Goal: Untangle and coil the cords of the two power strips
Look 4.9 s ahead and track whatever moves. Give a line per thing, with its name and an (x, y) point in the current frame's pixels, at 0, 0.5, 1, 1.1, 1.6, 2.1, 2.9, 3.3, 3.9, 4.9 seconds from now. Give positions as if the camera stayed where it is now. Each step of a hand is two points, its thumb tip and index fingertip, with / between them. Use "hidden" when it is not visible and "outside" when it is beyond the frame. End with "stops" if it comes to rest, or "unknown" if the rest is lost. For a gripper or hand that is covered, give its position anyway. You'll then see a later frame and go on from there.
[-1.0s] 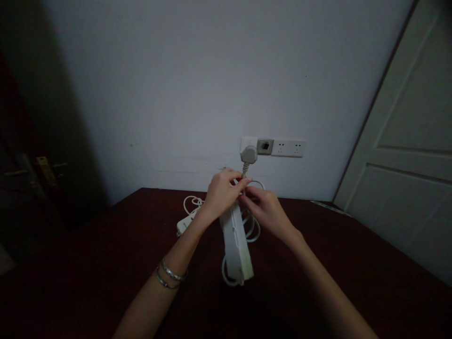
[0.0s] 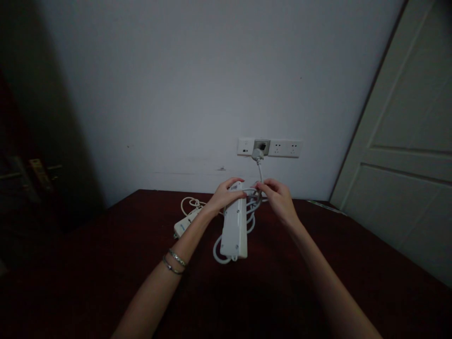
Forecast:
large white power strip with blue sockets and cord: (234, 224) (228, 224) (218, 208) (217, 207) (223, 211) (230, 212) (234, 225) (254, 229) (257, 240) (219, 228)
left hand: (245, 195)/(245, 183) (244, 195)/(243, 184) (225, 180)/(221, 169) (223, 180)/(220, 168) (232, 184)/(228, 172) (244, 193)/(244, 183) (252, 201)/(247, 184) (251, 205)/(248, 190) (258, 207)/(255, 204) (216, 175)/(228, 182)
right hand: (257, 183)/(257, 189) (281, 169)/(274, 173) (256, 194)/(256, 203) (251, 198)/(249, 204) (247, 201)/(247, 203) (250, 195)/(248, 187) (256, 207)/(254, 204) (259, 194)/(263, 191) (258, 185)/(262, 185) (317, 177)/(328, 180)

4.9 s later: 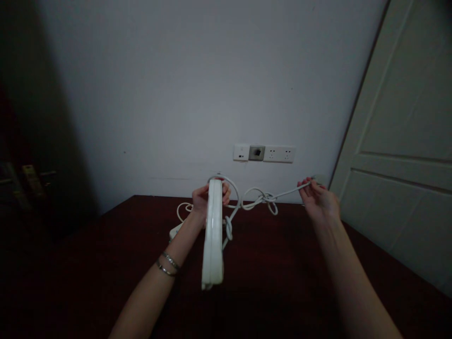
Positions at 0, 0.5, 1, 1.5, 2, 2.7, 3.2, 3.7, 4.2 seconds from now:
large white power strip with blue sockets and cord: (213, 234) (223, 221) (234, 212) (233, 204) (239, 205) (252, 190) (237, 186) (169, 168) (160, 179)
left hand: (210, 181)/(222, 187) (219, 190)/(225, 182) (222, 176)/(221, 179) (218, 174)/(213, 175) (218, 172)/(221, 176) (221, 194)/(219, 187) (233, 177)/(234, 177) (170, 169)/(168, 166) (164, 187)/(160, 180)
right hand: (309, 183)/(319, 185) (302, 174)/(303, 171) (248, 189)/(250, 189) (238, 201)/(243, 199) (243, 200)/(241, 199) (258, 186)/(259, 192) (255, 184)/(252, 187) (376, 176)/(361, 187) (448, 207)/(417, 203)

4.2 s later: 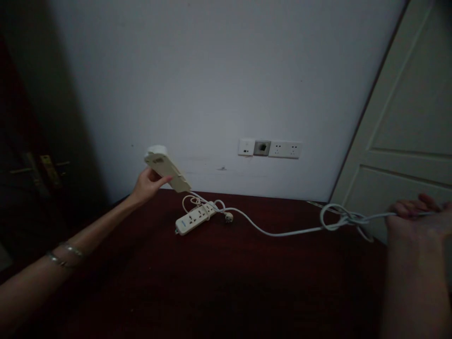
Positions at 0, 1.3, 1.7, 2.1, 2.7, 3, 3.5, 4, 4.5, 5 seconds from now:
large white power strip with blue sockets and cord: (167, 170) (203, 267) (200, 269) (202, 267) (204, 261) (202, 258) (201, 247) (201, 249) (200, 253) (202, 255)
left hand: (171, 178)/(167, 171) (190, 263)/(214, 259) (190, 263)/(213, 259) (235, 230)/(242, 224) (272, 214)/(275, 197) (257, 196)/(251, 178) (251, 189)/(256, 180) (250, 190)/(250, 175) (251, 209)/(256, 194) (238, 179)/(237, 170)
right hand: outside/(428, 200) (336, 168)/(332, 172) (311, 167)/(303, 165) (300, 160)/(286, 162) (316, 158)/(297, 165) (297, 163)/(286, 164) (280, 171)/(263, 174) (272, 170)/(261, 171) (261, 179)/(256, 184) (270, 179)/(267, 186)

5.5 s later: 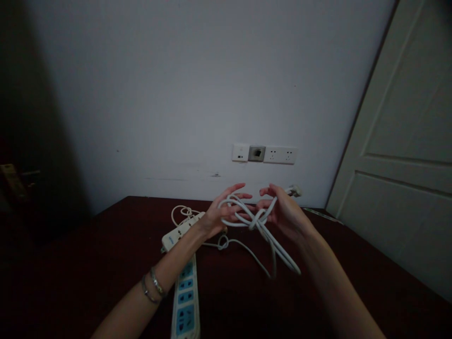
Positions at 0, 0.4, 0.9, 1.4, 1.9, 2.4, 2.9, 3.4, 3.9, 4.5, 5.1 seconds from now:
left hand: (233, 205)/(243, 187) (230, 190)/(233, 192) (231, 193)/(234, 200) (251, 223)/(254, 199) (249, 225)/(251, 217) (250, 216)/(256, 214) (243, 207)/(246, 210) (238, 211)/(241, 211) (235, 203)/(241, 198) (228, 195)/(231, 196) (229, 194)/(233, 196)
right hand: (267, 188)/(262, 193) (263, 187)/(258, 195) (249, 201)/(241, 203) (255, 190)/(250, 200) (255, 189)/(253, 204) (253, 191)/(254, 204) (272, 187)/(265, 188) (282, 188)/(266, 182) (278, 183)/(271, 187) (251, 206)/(252, 215) (264, 185)/(258, 197)

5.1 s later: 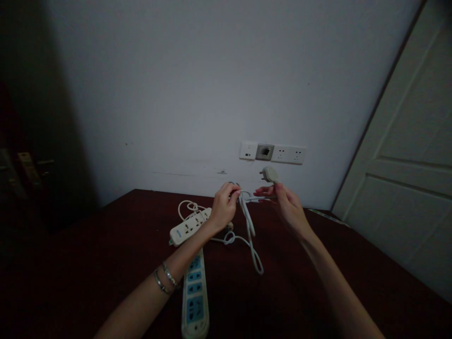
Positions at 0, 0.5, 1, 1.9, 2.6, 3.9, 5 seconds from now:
left hand: (239, 191)/(242, 193) (244, 197)/(248, 198) (248, 196)/(250, 195) (251, 209)/(252, 201) (250, 204)/(244, 195) (248, 201)/(248, 191) (254, 205)/(249, 205)
right hand: (277, 183)/(269, 195) (282, 182)/(271, 189) (290, 182)/(279, 188) (283, 182)/(269, 187) (272, 189)/(260, 193) (266, 192)/(278, 184) (270, 188)/(277, 186)

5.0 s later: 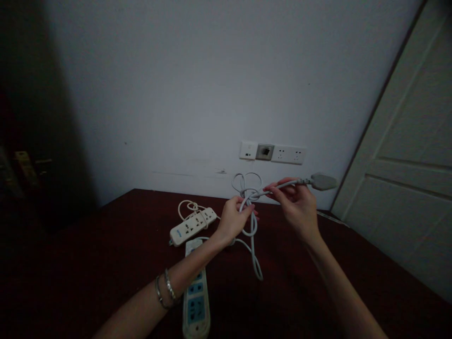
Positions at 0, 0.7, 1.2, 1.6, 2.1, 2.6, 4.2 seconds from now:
left hand: (254, 205)/(250, 205) (259, 211)/(254, 210) (255, 212)/(255, 212) (258, 212)/(253, 212) (256, 203)/(253, 217) (238, 192)/(238, 196) (247, 204)/(247, 204)
right hand: (272, 188)/(279, 186) (258, 194)/(260, 194) (270, 184)/(268, 188) (270, 185)/(265, 191) (266, 191)/(258, 195) (269, 188)/(252, 193) (251, 204)/(251, 204)

